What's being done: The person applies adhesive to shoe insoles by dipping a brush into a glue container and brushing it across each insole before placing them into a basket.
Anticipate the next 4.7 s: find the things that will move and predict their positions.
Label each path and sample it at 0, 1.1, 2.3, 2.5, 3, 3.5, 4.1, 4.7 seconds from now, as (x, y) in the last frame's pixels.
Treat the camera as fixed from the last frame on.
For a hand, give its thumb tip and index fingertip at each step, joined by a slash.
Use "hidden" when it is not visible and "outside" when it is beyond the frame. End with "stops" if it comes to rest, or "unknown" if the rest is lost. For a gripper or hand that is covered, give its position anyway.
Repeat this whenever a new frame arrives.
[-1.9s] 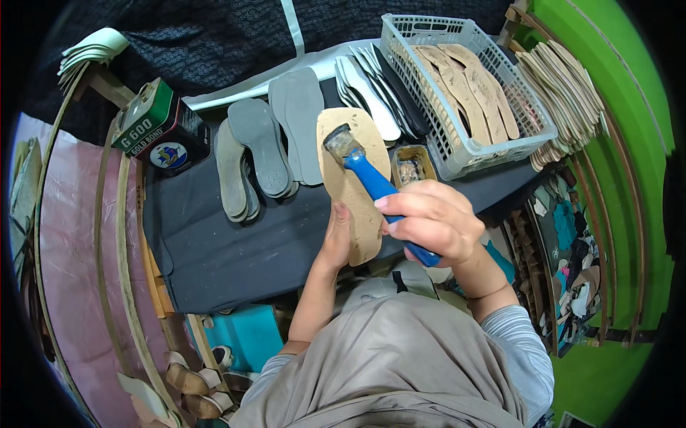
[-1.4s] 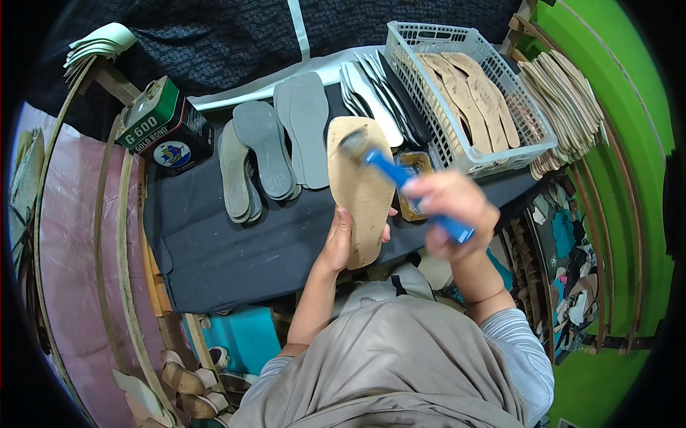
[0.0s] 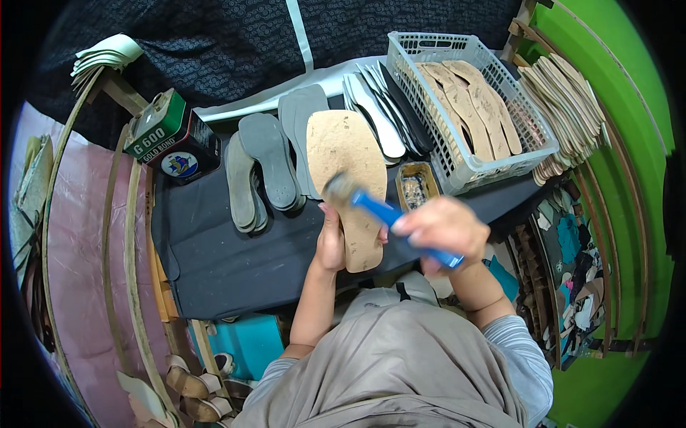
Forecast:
blue-handled glue brush: (386, 215) (390, 224) (377, 219) (388, 214) (376, 251) (378, 260) (383, 261) (434, 190)
tan insole with gray backing: (352, 187) (337, 184) (317, 180) (310, 178) (296, 175) (292, 176) (283, 180) (292, 187)
left hand: (318, 202)/(381, 201) (307, 201)/(354, 176) (293, 196)/(338, 164) (287, 198)/(327, 160) (272, 194)/(305, 150) (264, 189)/(289, 149) (253, 192)/(275, 154) (259, 198)/(281, 160)
right hand: (404, 251)/(407, 243) (407, 257)/(409, 255) (397, 231)/(391, 219) (400, 244)/(397, 228) (391, 272)/(390, 265) (402, 280)/(395, 269) (403, 280)/(398, 274) (448, 195)/(436, 183)

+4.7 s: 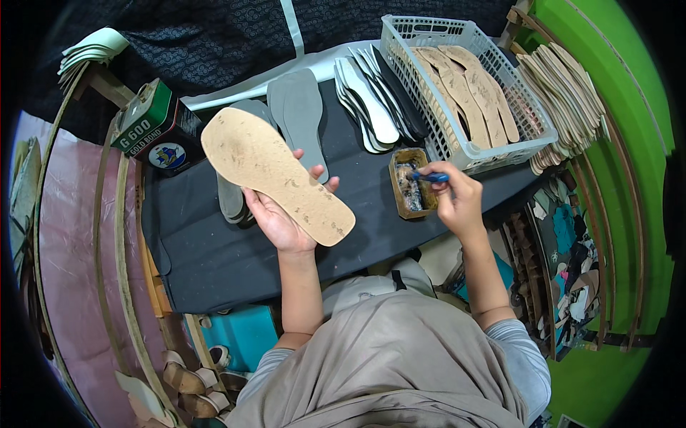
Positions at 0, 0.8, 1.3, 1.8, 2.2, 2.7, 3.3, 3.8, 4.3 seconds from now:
blue-handled glue brush: (429, 177) (417, 190) (411, 198) (411, 198) (411, 198) (411, 198) (411, 198) (413, 191) (423, 176)
tan insole with gray backing: (279, 175) (370, 147) (476, 57) (494, 105) (495, 102) stops
tan insole with gray backing and black heel marks: (299, 121) (299, 121) (299, 121) (299, 121) (299, 121) (306, 120) (322, 162) (334, 199) (341, 191)
left hand: (245, 188)/(266, 148) (354, 164)/(376, 131) (397, 156)/(356, 116) (346, 201)/(343, 179) (353, 203)/(347, 191) (323, 157)/(303, 139) (325, 204)/(328, 155) (335, 182)/(356, 180) (346, 188)/(365, 182)
right hand: (444, 182)/(431, 169) (433, 212)/(444, 158) (491, 125)/(503, 86) (498, 135)/(508, 113) (501, 126)/(509, 119) (467, 140)/(463, 125) (440, 221)/(440, 187) (422, 211)/(420, 195) (433, 184)/(428, 173)

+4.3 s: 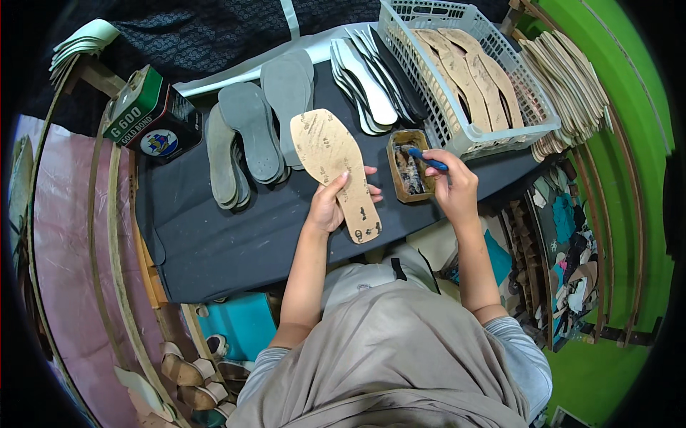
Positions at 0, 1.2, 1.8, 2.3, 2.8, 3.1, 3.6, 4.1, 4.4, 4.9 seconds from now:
blue-handled glue brush: (423, 158) (350, 151) (347, 136) (316, 185) (352, 152) (358, 153) (332, 199) (362, 162) (366, 163) (342, 203)
tan insole with gray backing and black heel marks: (338, 173) (334, 176) (333, 175) (333, 175) (329, 176) (327, 175) (325, 173) (326, 172) (327, 171) (320, 170)
left hand: (343, 171)/(363, 165) (287, 174)/(341, 157) (299, 180)/(345, 153) (288, 186)/(332, 163) (294, 183)/(345, 159) (288, 182)/(344, 160) (282, 178)/(342, 156) (287, 179)/(342, 157) (289, 177)/(346, 158) (283, 179)/(340, 160)
right hand: (434, 168)/(429, 156) (364, 200)/(353, 184) (355, 186)/(347, 167) (335, 227)/(332, 216) (358, 196)/(359, 178) (361, 206)/(361, 188) (355, 235)/(351, 222) (370, 205)/(369, 190) (373, 205)/(375, 193) (362, 238)/(362, 226)

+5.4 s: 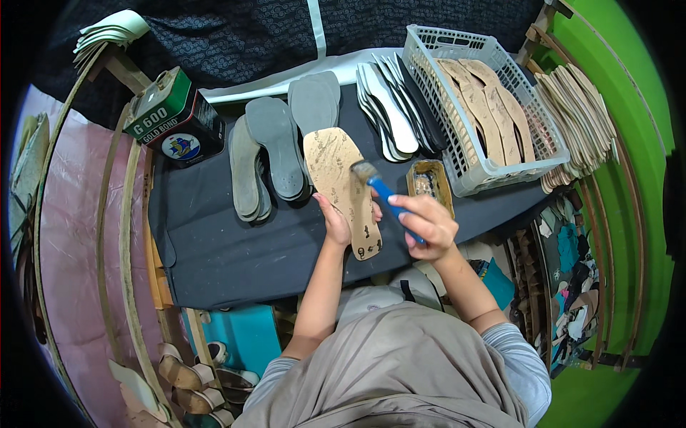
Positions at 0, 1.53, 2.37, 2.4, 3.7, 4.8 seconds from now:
blue-handled glue brush: (385, 197) (394, 202) (399, 235) (409, 222) (427, 203) (427, 205)
tan insole with gray backing and black heel marks: (344, 192) (318, 140) (298, 137) (293, 139) (328, 164) (468, 78)
left hand: (305, 196)/(364, 181) (269, 150)/(338, 112) (248, 154)/(317, 105) (247, 154)/(313, 104) (280, 169)/(337, 128) (370, 171)/(379, 151)
right hand: (394, 238)/(398, 223) (406, 257)/(413, 238) (417, 277)/(419, 256) (422, 274)/(425, 252) (441, 229)/(428, 216) (462, 91)/(473, 89)

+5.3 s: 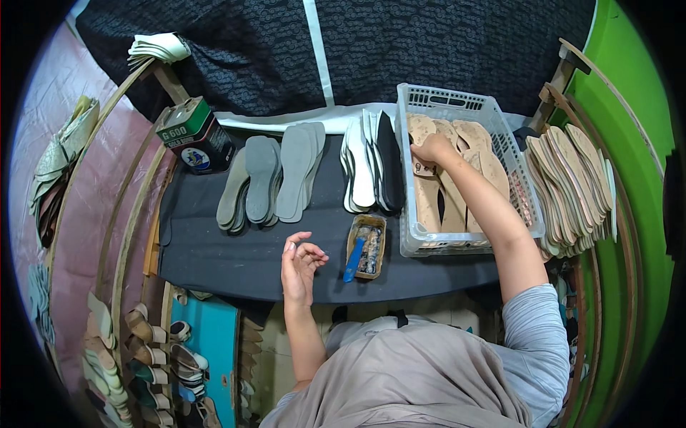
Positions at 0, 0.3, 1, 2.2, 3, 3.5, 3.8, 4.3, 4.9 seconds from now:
blue-handled glue brush: (355, 255) (355, 255) (355, 255) (369, 238) (365, 238) (367, 236) (361, 230) (372, 172) (393, 193)
tan insole with gray backing and printed marks: (295, 171) (295, 171) (297, 168) (279, 218) (274, 213) (283, 208) (292, 204) (330, 205) (367, 189)
left hand: (289, 244)/(307, 234) (284, 226)/(290, 219) (313, 193)/(295, 176) (287, 233)/(301, 216) (282, 232)/(294, 211) (292, 227)/(301, 206) (301, 223)/(307, 199) (336, 226)/(333, 198) (367, 216)/(355, 187)
right hand: (409, 148)/(428, 149) (424, 138)/(443, 144) (420, 233)/(417, 217) (380, 248)/(376, 237) (377, 240)/(375, 236) (378, 241)/(377, 235) (372, 233)/(369, 225) (386, 198)/(385, 181) (405, 224)/(404, 204)

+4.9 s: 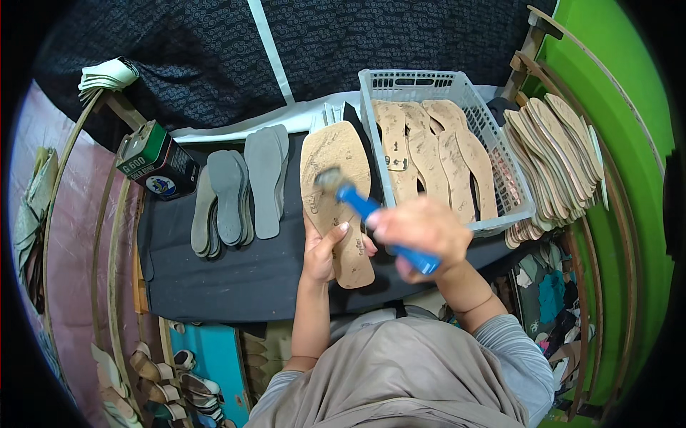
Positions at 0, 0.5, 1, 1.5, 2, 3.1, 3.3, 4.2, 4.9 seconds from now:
blue-handled glue brush: (369, 212) (390, 167) (326, 228) (311, 204) (256, 265) (234, 247) (225, 283) (237, 285) (279, 293)
tan insole with gray backing and printed marks: (339, 201) (343, 201) (307, 202) (281, 205) (265, 205) (233, 205) (232, 200) (227, 201) (246, 189)
left hand: (345, 225)/(327, 195) (349, 223)/(327, 192) (312, 222)/(296, 195) (286, 231)/(282, 197) (226, 216)/(277, 204) (204, 215)/(229, 203) (205, 212)/(245, 203) (203, 214)/(237, 186) (218, 211)/(260, 175)
right hand: (388, 240)/(383, 222) (393, 213)/(395, 193) (342, 256)/(339, 243) (314, 249)/(310, 234) (276, 292)/(267, 282) (239, 292)/(231, 277) (241, 312)/(230, 309) (251, 316)/(238, 302) (298, 318)/(285, 305)

